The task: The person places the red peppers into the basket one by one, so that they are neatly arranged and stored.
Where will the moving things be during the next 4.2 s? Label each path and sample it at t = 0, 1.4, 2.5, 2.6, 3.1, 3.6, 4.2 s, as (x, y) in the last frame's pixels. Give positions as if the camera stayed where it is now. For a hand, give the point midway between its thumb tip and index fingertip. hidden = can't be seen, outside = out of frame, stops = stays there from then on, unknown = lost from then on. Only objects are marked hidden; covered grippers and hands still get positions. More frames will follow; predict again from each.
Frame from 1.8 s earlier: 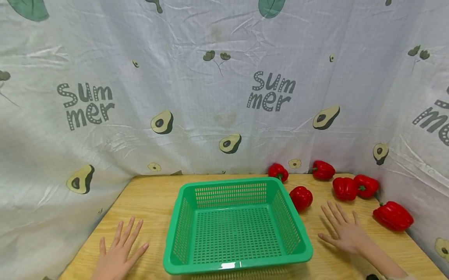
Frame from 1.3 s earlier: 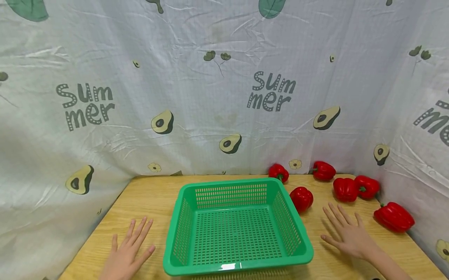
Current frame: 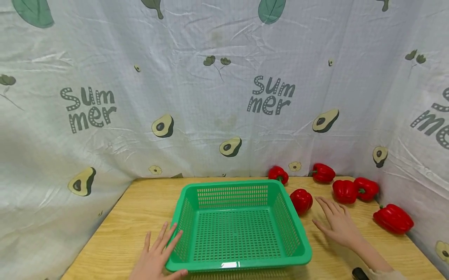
red bell pepper: (301, 201) (301, 201) (303, 203) (304, 204) (307, 209) (309, 210) (311, 209)
left hand: (184, 249) (177, 243) (177, 243) stops
right hand: (311, 209) (299, 201) (300, 203) (300, 204) (305, 208) stops

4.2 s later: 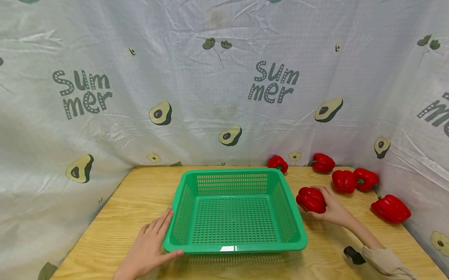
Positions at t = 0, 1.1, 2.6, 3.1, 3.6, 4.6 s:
red bell pepper: (311, 200) (310, 196) (274, 187) (268, 188) (265, 189) (264, 195)
right hand: (307, 199) (307, 195) (264, 188) (257, 189) (256, 191) (257, 195)

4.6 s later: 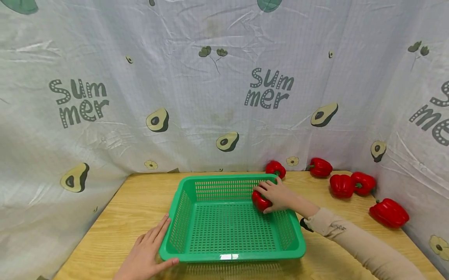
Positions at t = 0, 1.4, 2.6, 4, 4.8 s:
right hand: (255, 200) (261, 196) (290, 190) (282, 173) (277, 173)

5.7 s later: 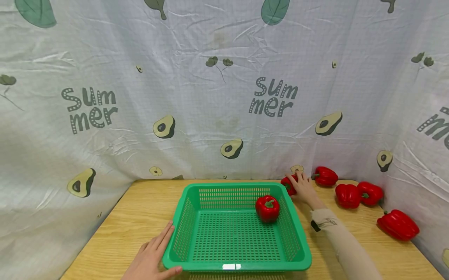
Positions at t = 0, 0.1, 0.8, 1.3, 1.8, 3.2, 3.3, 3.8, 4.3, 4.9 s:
red bell pepper: (290, 185) (291, 185) (297, 190) (299, 194) (302, 198) (308, 199) (309, 201) (312, 206) (314, 210) (314, 210)
right hand: (284, 186) (286, 186) (291, 191) (292, 195) (294, 198) (298, 201) (299, 202) (303, 207) (304, 212) (303, 213)

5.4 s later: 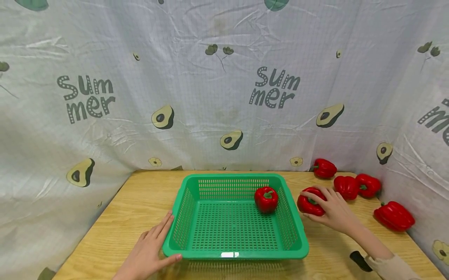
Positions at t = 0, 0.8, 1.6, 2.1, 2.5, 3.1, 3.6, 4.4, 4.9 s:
red bell pepper: (311, 201) (304, 200) (285, 207) (278, 212) (277, 214) (274, 214) (273, 217) (272, 224) (271, 222)
right hand: (299, 204) (291, 202) (273, 210) (265, 216) (264, 217) (261, 215) (261, 218) (263, 226) (262, 223)

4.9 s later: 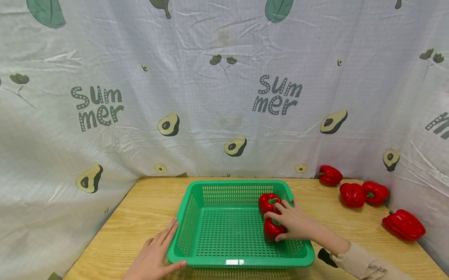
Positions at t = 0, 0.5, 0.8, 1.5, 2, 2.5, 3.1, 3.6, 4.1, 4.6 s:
right hand: (266, 229) (267, 226) (270, 225) (292, 223) (312, 222) (333, 220) (359, 219) (378, 221) (388, 222) (393, 223)

